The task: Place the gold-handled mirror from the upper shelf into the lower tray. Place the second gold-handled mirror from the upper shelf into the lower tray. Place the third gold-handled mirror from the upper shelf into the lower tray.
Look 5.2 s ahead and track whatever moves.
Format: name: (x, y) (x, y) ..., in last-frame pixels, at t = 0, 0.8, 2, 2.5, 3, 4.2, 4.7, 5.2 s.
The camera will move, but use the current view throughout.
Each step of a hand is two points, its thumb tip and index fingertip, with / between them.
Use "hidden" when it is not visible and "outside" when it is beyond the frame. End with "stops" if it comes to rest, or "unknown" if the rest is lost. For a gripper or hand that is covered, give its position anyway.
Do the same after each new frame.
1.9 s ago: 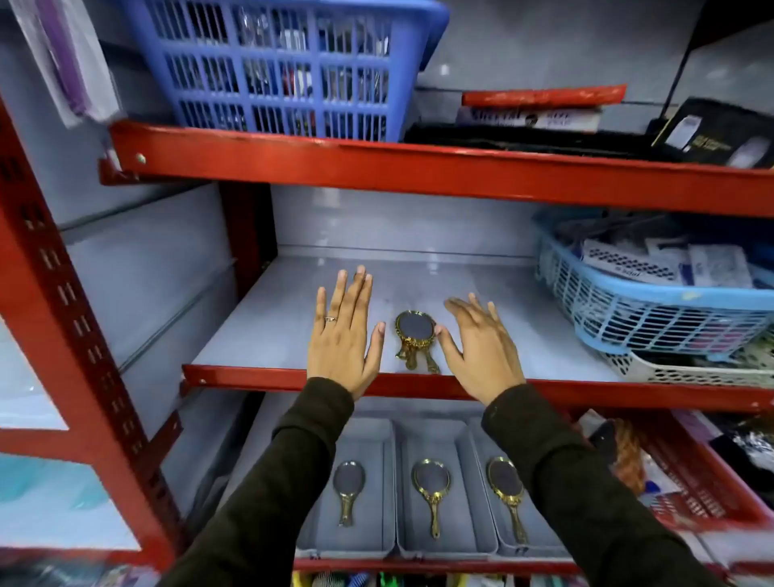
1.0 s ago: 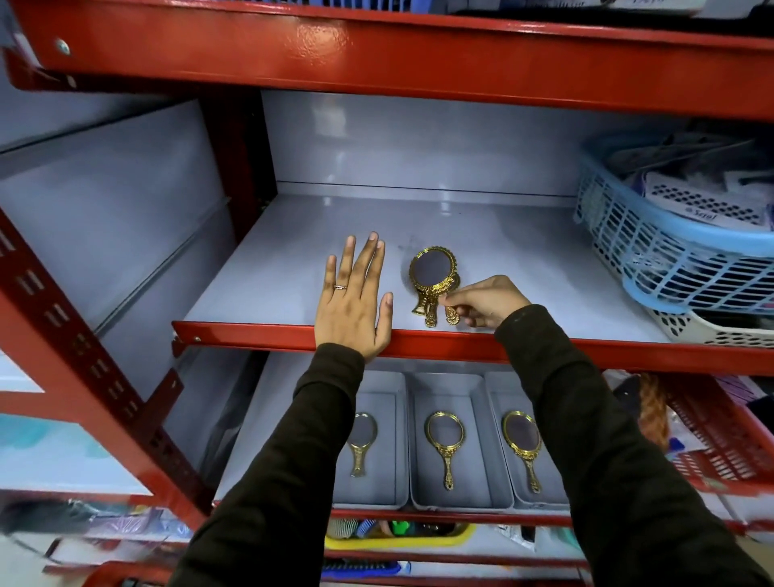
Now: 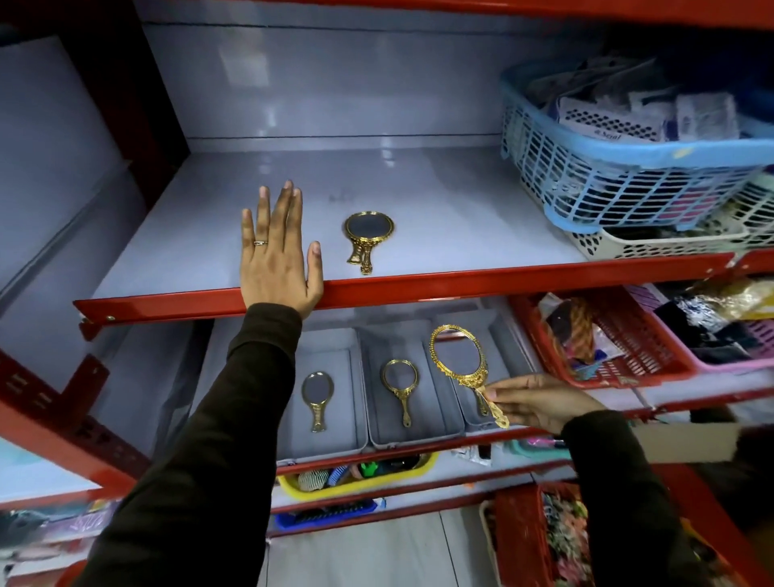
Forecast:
round gold hand mirror: (368, 231) (368, 231) (376, 195) (388, 369) (399, 375) stops
small gold hand mirror: hidden hidden (364, 231) (364, 231) (364, 231) (363, 230) (377, 285) (326, 386)
right hand: (488, 397)/(480, 393) (490, 387)/(492, 395) (381, 237)/(380, 243) (416, 411)/(410, 410) (408, 403)/(413, 403) (354, 257)/(367, 253) (392, 329)/(382, 325) (328, 410)/(333, 410)

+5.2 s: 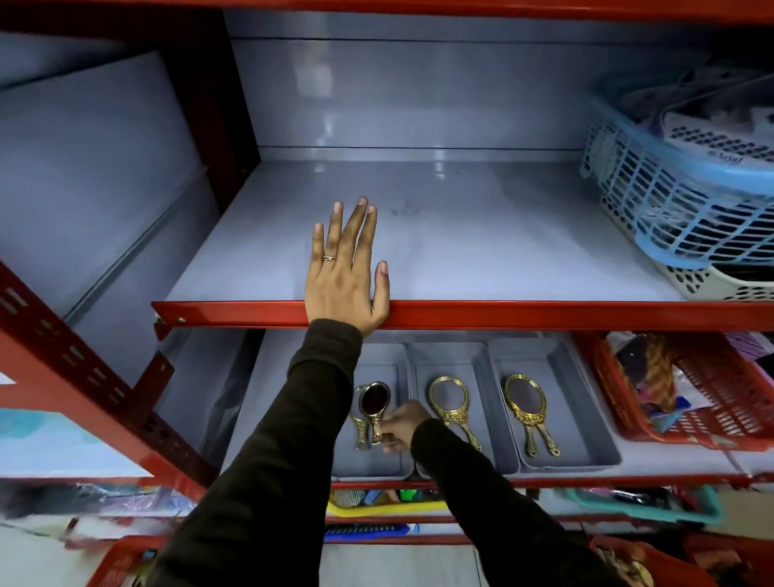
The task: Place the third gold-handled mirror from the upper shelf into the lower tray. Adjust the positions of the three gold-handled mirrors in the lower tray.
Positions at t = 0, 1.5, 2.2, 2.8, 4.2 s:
ornate oval gold hand mirror: (525, 409) hidden (542, 403) (546, 401) hidden
left hand: (379, 265)/(362, 206) (549, 386)/(538, 362) (523, 387)/(523, 417) (532, 385)/(531, 414) (546, 388)/(550, 416)
right hand: (375, 432)/(380, 431) (575, 399)/(565, 404) (563, 415)/(555, 426) (560, 410)/(553, 424) (560, 418)/(552, 436)

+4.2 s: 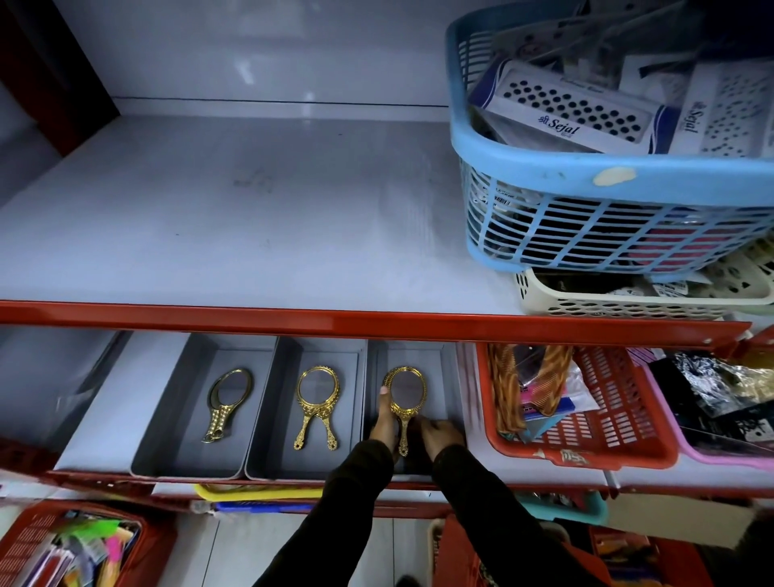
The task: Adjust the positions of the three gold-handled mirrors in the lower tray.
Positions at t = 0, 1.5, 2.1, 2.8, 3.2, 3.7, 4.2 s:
left hand: (389, 391)/(404, 417) (272, 382)/(292, 413) (275, 389)/(309, 418) (279, 388)/(315, 422) (228, 365)/(263, 388) (150, 373)/(182, 396) (151, 375)/(191, 400)
right hand: (420, 417)/(415, 435) (326, 400)/(324, 416) (324, 406)/(312, 422) (320, 412)/(309, 430) (304, 384)/(290, 398) (219, 378)/(217, 400) (212, 393)/(209, 400)

